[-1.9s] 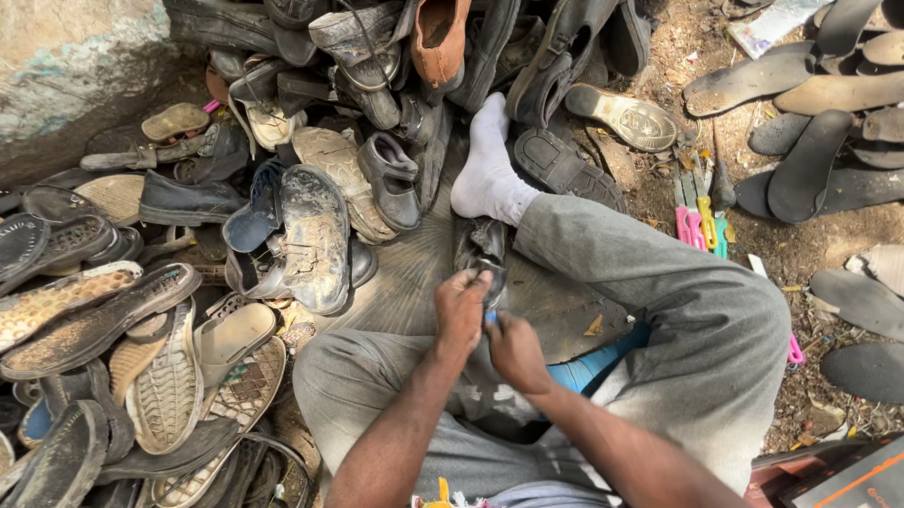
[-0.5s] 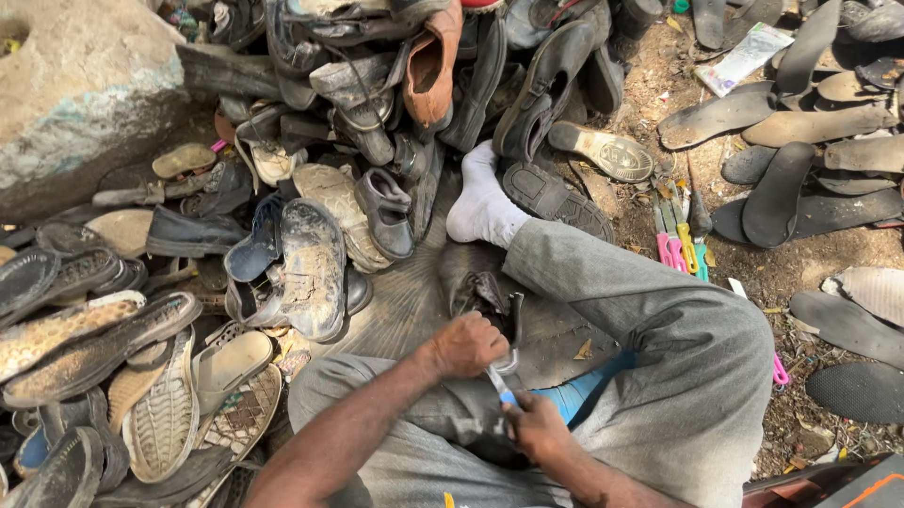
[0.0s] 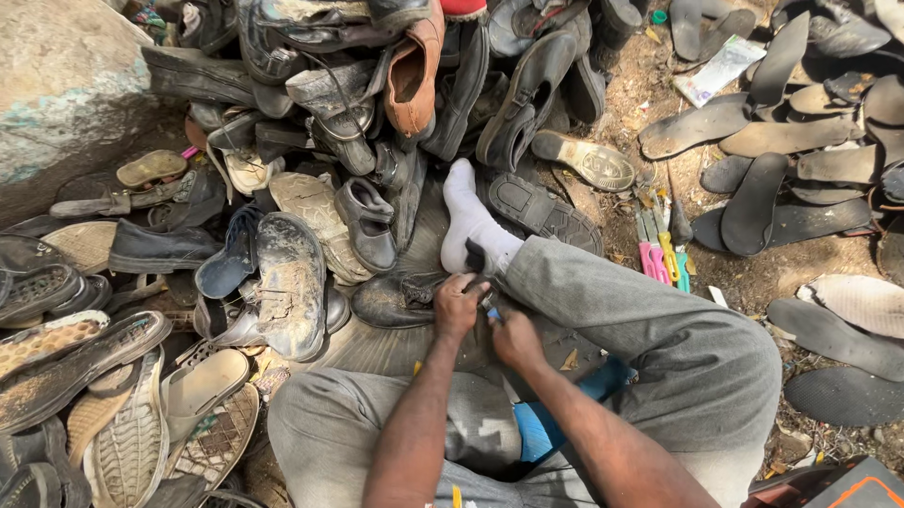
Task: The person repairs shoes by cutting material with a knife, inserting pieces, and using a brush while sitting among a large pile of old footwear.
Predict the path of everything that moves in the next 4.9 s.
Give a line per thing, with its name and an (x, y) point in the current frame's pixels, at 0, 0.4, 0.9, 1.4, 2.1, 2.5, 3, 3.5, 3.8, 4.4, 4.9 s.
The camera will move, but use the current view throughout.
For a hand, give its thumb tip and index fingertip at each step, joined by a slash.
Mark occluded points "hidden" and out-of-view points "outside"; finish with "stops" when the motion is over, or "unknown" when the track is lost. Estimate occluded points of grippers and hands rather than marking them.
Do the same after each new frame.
blue-handled knife: (492, 310) (472, 321) (486, 321) (465, 304) (451, 377) (484, 340) (508, 323) (480, 303) (478, 352) (444, 354) (469, 291)
black leather shoe upper: (421, 295) (433, 282) (442, 277) (437, 266) (426, 257) (433, 261) (444, 259) (444, 250) (410, 260) (384, 269) (379, 264)
black shoe sole: (417, 308) (423, 302) (425, 301) (422, 291) (445, 296) (444, 296) (441, 268) (447, 283) (447, 274) (446, 277) (440, 265)
left hand: (490, 282)/(481, 276) (464, 263)/(466, 265) (467, 294)/(462, 283) (461, 284)/(455, 279) (444, 275)/(416, 254) (428, 295)/(408, 301) (474, 286)/(458, 299) (464, 279)/(454, 297) (432, 272)/(438, 297) (392, 275)/(402, 288) (452, 266)/(437, 240)
right hand: (490, 319)/(492, 322) (471, 335)/(474, 338) (486, 330)/(488, 334) (465, 317)/(467, 318) (455, 387)/(452, 378) (487, 354)/(482, 343) (511, 331)/(508, 325) (481, 303)/(483, 307) (482, 359)/(482, 360) (443, 360)/(444, 361) (467, 289)/(468, 281)

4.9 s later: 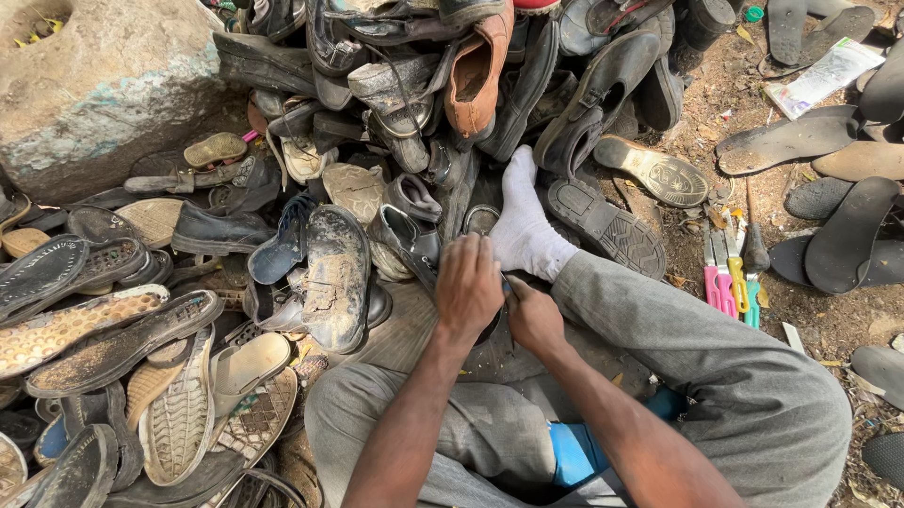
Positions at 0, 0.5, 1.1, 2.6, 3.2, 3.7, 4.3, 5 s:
blue-handled knife: (508, 289) (496, 265) (486, 269) (542, 345) (600, 378) (555, 328) (544, 314) (565, 300)
black leather shoe upper: (421, 254) (431, 301) (431, 306) (453, 357) (348, 345) (436, 323) (416, 335) hidden
black shoe sole: (482, 261) (486, 267) (482, 267) (494, 283) (494, 283) (494, 283) (494, 283) (504, 287)
left hand: (494, 262)/(481, 235) (473, 272)/(463, 275) (465, 271)/(460, 285) (431, 328)/(431, 340) (294, 339)/(293, 348) (490, 309)/(475, 291) (451, 302)/(441, 307) (513, 245)/(497, 235)
right hand: (507, 287)/(508, 279) (500, 274)/(498, 264) (500, 281)/(499, 279) (559, 371)/(552, 349) (623, 404)/(599, 384) (568, 347)/(561, 330) (554, 326)/(545, 313) (574, 318)/(562, 308)

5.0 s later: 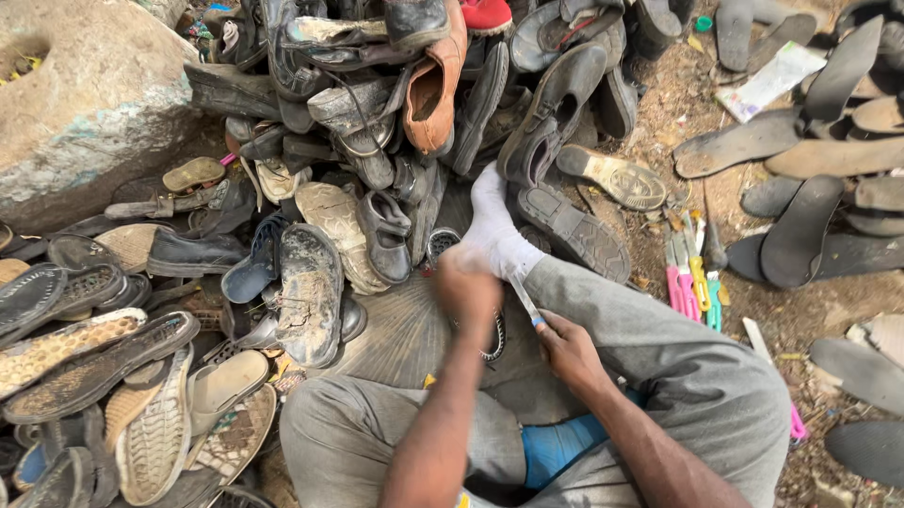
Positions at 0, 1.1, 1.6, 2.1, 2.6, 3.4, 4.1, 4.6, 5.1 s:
blue-handled knife: (531, 309) (518, 325) (513, 318) (512, 323) (510, 327) (507, 315) (507, 289) (503, 291) (510, 299)
dust-caked dark shoe: (309, 294) (307, 297) (313, 291) (441, 303) (453, 294) (453, 299) (459, 284) stops
left hand: (477, 258)/(461, 249) (316, 320)/(276, 333) (309, 326)/(292, 328) (426, 307)/(414, 300) (445, 321)/(437, 310) (467, 330)/(438, 295) (468, 321)/(442, 286) stops
right hand: (539, 325)/(529, 317) (527, 338)/(521, 325) (522, 333)/(515, 318) (520, 342)/(516, 321) (517, 344)/(518, 325) (511, 328)/(518, 315) (510, 302)/(512, 291) (509, 312)/(513, 302) (511, 310)/(514, 303)

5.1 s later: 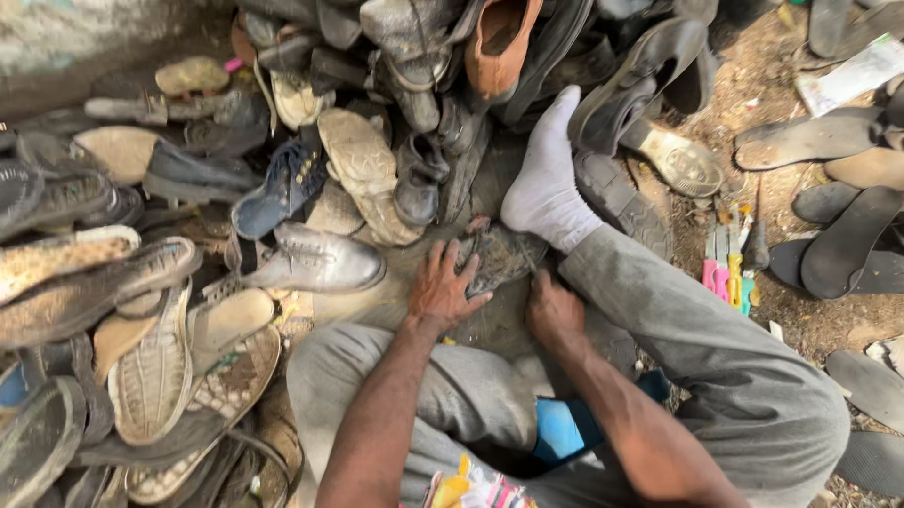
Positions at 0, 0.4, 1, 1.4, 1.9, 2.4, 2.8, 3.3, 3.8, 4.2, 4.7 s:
blue-handled knife: (535, 279) (541, 287) (519, 305) (504, 314) (514, 297) (521, 317) (527, 345) (535, 360) (540, 350) (542, 349) (559, 347)
dust-caked dark shoe: (493, 260) (491, 261) (494, 263) (495, 265) (482, 271) (494, 274) (502, 286) (505, 292) (511, 283) stops
left hand: (487, 301)/(469, 261) (485, 301)/(467, 262) (489, 300)/(469, 260) (488, 278)/(466, 249) (466, 257)/(453, 256) (472, 265)/(465, 266) (476, 268)/(473, 269) (483, 284)/(481, 281) (496, 287)/(485, 280) (514, 282)/(499, 270) (538, 298)/(516, 284)
right hand: (534, 291)/(538, 284) (550, 299)/(545, 296) (520, 310)/(516, 316) (502, 318)/(502, 330) (519, 309)/(516, 313) (521, 324)/(525, 330) (523, 355)/(531, 358) (528, 367)/(524, 372) (535, 356)/(536, 353) (542, 363)/(547, 354) (561, 362)/(548, 371)

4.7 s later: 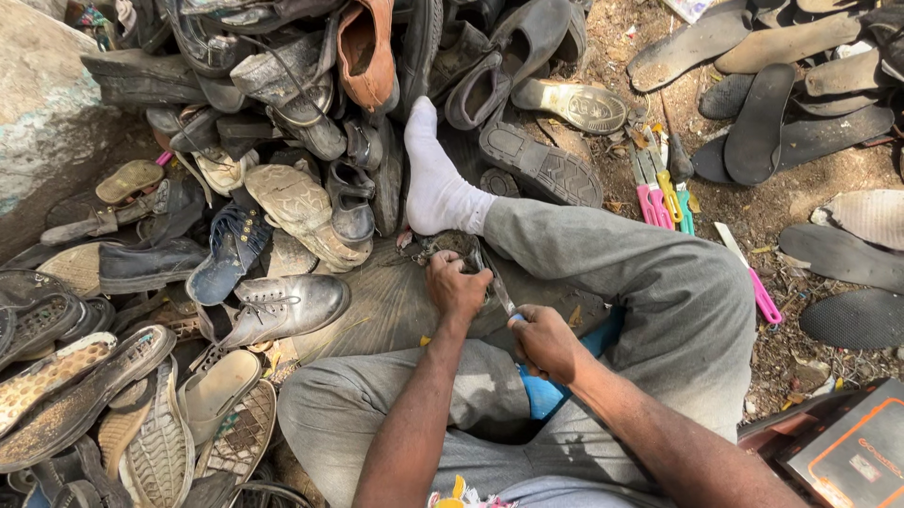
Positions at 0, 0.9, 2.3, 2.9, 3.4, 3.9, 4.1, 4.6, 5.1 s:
blue-handled knife: (508, 308) (499, 307) (502, 305) (516, 308) (515, 304) (498, 321) (490, 320) (491, 321) (512, 299)
left hand: (485, 271)/(463, 266) (479, 272)/(465, 266) (485, 268)/(469, 264) (485, 267)/(472, 266) (486, 269)/(472, 265) (487, 266)/(475, 264) (487, 265)/(473, 263) (473, 295)/(472, 277) (497, 288)/(487, 277)
right hand: (513, 320)/(507, 332) (496, 311)/(501, 316) (495, 314)/(502, 321) (517, 312)/(519, 322) (523, 319)/(517, 318) (491, 325)/(494, 337) (485, 332)/(479, 335) (488, 327)/(485, 326) (507, 296)/(500, 296)

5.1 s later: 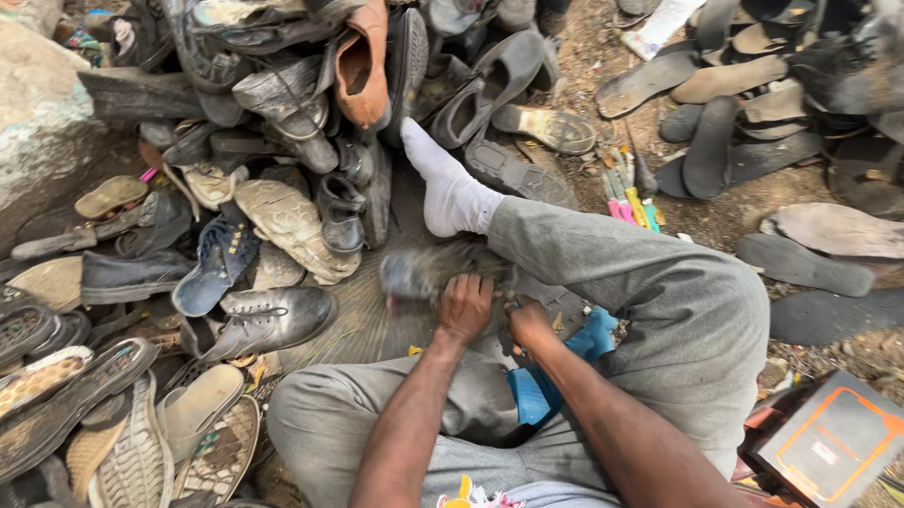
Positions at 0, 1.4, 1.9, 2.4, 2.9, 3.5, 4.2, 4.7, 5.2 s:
blue-handled knife: (511, 303) (476, 268) (465, 285) (459, 278) (456, 300) (452, 278) (447, 323) (459, 318) (467, 289)
dust-caked dark shoe: (445, 271) (415, 287) (402, 284) (405, 280) (406, 292) (404, 292) (402, 292) (407, 282) (421, 276)
left hand: (497, 292)/(487, 281) (468, 247)/(448, 247) (447, 249)/(433, 251) (443, 243)/(430, 243) (440, 245)/(428, 248) (429, 249)/(419, 251) (419, 244)/(412, 248) (439, 279)/(417, 280) (444, 260)/(431, 273)
right hand: (506, 300)/(499, 301) (477, 272)/(474, 268) (466, 285)/(468, 285) (465, 292)/(462, 289) (457, 301)/(460, 295) (457, 287)/(458, 280) (458, 334)/(456, 327) (458, 322)/(458, 319) (466, 295)/(467, 287)

